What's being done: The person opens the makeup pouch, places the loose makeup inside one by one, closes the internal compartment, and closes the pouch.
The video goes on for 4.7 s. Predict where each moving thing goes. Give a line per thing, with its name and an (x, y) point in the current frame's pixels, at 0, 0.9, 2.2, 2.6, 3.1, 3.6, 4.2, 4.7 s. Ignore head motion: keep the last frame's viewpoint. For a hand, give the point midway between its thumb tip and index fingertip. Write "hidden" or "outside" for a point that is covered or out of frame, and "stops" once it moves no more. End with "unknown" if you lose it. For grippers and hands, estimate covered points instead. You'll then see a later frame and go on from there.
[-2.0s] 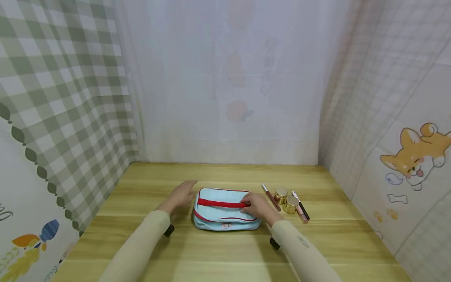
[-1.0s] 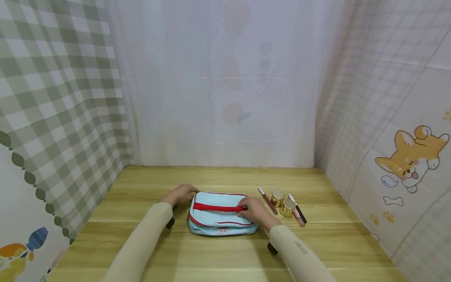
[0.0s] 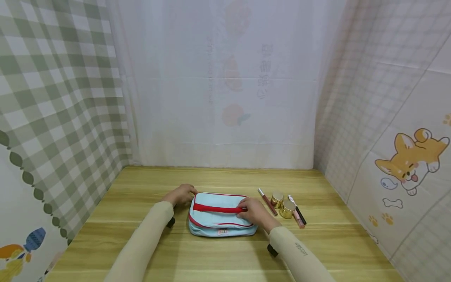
left hand: (200, 200) (200, 198) (199, 200) (196, 201) (195, 202) (195, 201) (189, 204) (188, 207)

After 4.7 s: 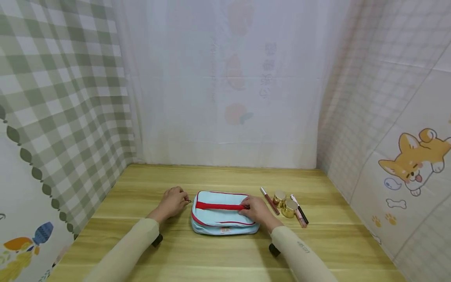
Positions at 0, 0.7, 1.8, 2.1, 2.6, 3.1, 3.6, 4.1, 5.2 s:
left hand: (190, 205) (189, 205) (190, 227) (196, 233) (208, 238) (225, 238) (221, 222) (217, 208) (218, 202)
right hand: (244, 213) (245, 213) (245, 214) (245, 213) (245, 213) (245, 213) (245, 213) (243, 210) (225, 224)

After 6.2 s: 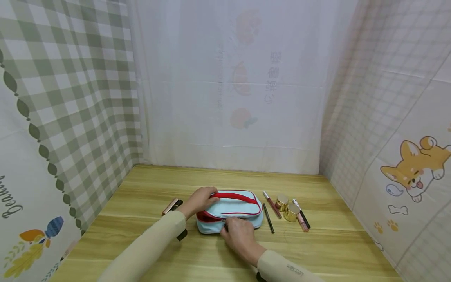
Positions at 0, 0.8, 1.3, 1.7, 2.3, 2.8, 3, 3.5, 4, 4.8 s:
left hand: (223, 200) (220, 204) (219, 205) (218, 205) (216, 211) stops
right hand: (231, 232) (230, 233) (236, 231) (244, 231) (242, 234) (253, 233) (264, 229) (273, 215) (269, 204) (258, 192)

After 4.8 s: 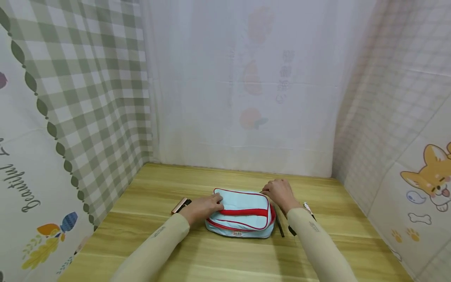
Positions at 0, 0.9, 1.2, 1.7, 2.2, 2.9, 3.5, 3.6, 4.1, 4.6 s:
left hand: (222, 211) (222, 200) (221, 205) (221, 211) (220, 207) (217, 190) (216, 183) (216, 181) (216, 177) (216, 177)
right hand: (267, 194) (267, 196) (265, 207) (264, 216) (263, 214) (271, 197) (271, 188) stops

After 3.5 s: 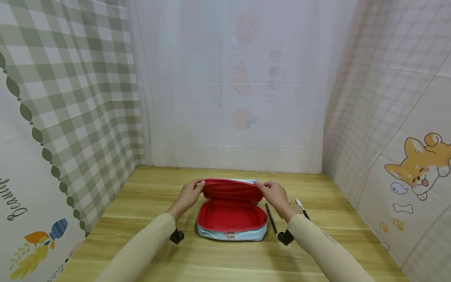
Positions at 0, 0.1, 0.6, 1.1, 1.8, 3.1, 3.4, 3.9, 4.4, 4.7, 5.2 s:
left hand: (209, 183) (208, 182) (208, 177) (208, 178) (211, 184) (217, 197) (216, 198) (216, 201) (217, 212) (216, 222) (214, 227)
right hand: (262, 186) (262, 186) (262, 185) (264, 183) (259, 188) (256, 195) (259, 195) (268, 200) (275, 216) (278, 225) (279, 227)

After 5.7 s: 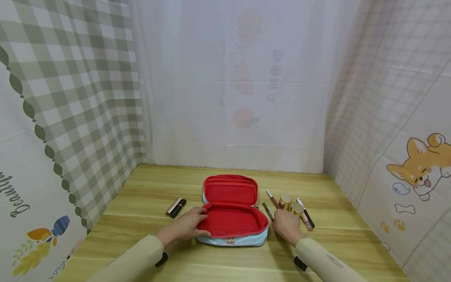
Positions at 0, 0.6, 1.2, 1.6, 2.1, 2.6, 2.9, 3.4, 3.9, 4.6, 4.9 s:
thin dark makeup pencil: (271, 216) (270, 213) (267, 206) (266, 203) (263, 200) (264, 200) (264, 199) (261, 194) (255, 188) (245, 183) (243, 183)
left hand: (213, 229) (212, 228) (215, 209) (212, 190) (208, 183) (211, 184) (207, 183) (214, 178) (216, 175) (216, 177) (215, 179)
right hand: (283, 226) (283, 225) (281, 218) (278, 215) (276, 211) (276, 210) (276, 210) (273, 205) (268, 195) (261, 184) (256, 181)

